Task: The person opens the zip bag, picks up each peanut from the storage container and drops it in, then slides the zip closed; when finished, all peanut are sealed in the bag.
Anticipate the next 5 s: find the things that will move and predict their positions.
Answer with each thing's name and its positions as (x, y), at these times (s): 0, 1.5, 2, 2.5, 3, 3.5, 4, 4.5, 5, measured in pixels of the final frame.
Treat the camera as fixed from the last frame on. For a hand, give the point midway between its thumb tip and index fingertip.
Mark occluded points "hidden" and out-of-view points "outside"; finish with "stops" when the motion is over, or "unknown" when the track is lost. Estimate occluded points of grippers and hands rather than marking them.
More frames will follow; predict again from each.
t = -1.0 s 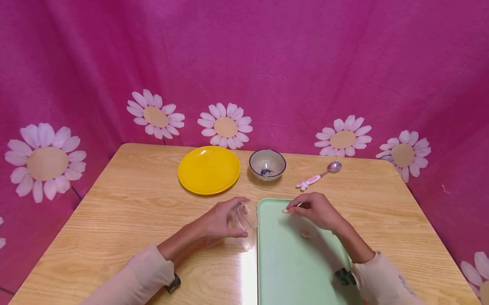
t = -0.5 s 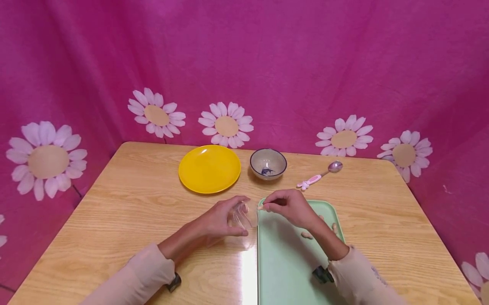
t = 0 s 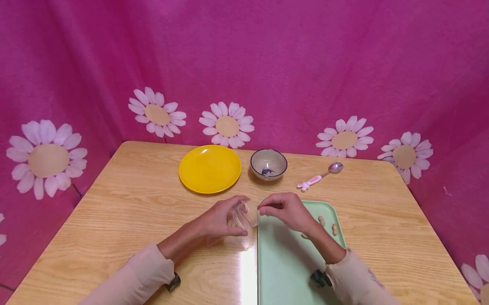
peanut in shell: (305, 236) (305, 234) (294, 221) (273, 208) (255, 208) hidden hidden hidden hidden
right hand: (261, 207) (303, 230) (295, 218) (274, 207) (257, 205) (263, 207) (289, 206) (312, 208) (319, 213)

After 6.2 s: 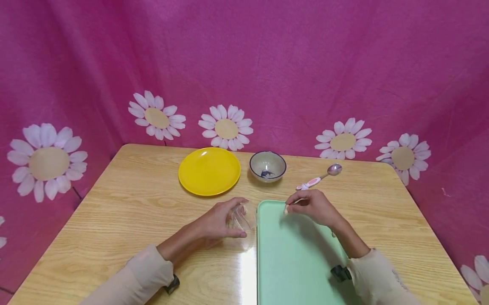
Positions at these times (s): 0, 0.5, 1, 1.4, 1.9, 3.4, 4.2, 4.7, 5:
peanut in shell: (286, 211) (260, 210) (244, 210) hidden hidden hidden hidden hidden hidden
peanut in shell: (334, 234) (334, 234) (334, 234) (334, 234) (334, 234) (333, 231) (305, 209) (272, 207) (252, 210)
right hand: (288, 205) (264, 204) (251, 207) (263, 209) (295, 209) (327, 226) (306, 204) (276, 202) (259, 205)

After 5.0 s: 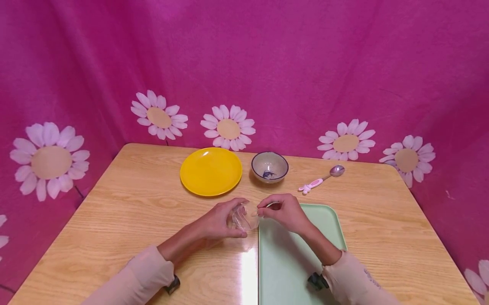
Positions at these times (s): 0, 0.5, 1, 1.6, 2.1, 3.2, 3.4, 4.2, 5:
left hand: (251, 214) (251, 213) (250, 210) (237, 201) (231, 204) (230, 202) (232, 204) (241, 207) (242, 210)
right hand: (261, 207) (256, 210) (251, 224) (256, 217) (257, 208) (258, 205) (254, 205) (248, 208) (244, 209)

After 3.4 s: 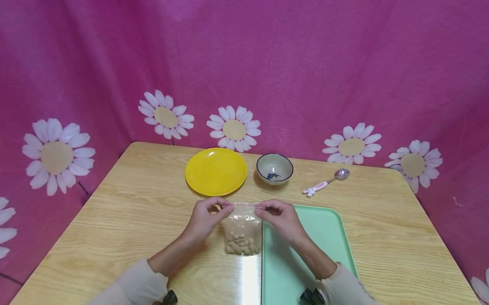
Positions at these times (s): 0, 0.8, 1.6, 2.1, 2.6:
left hand: (237, 204) (246, 208) (246, 211) (239, 210) (233, 209)
right hand: (259, 206) (253, 209) (249, 210) (262, 211) (266, 211)

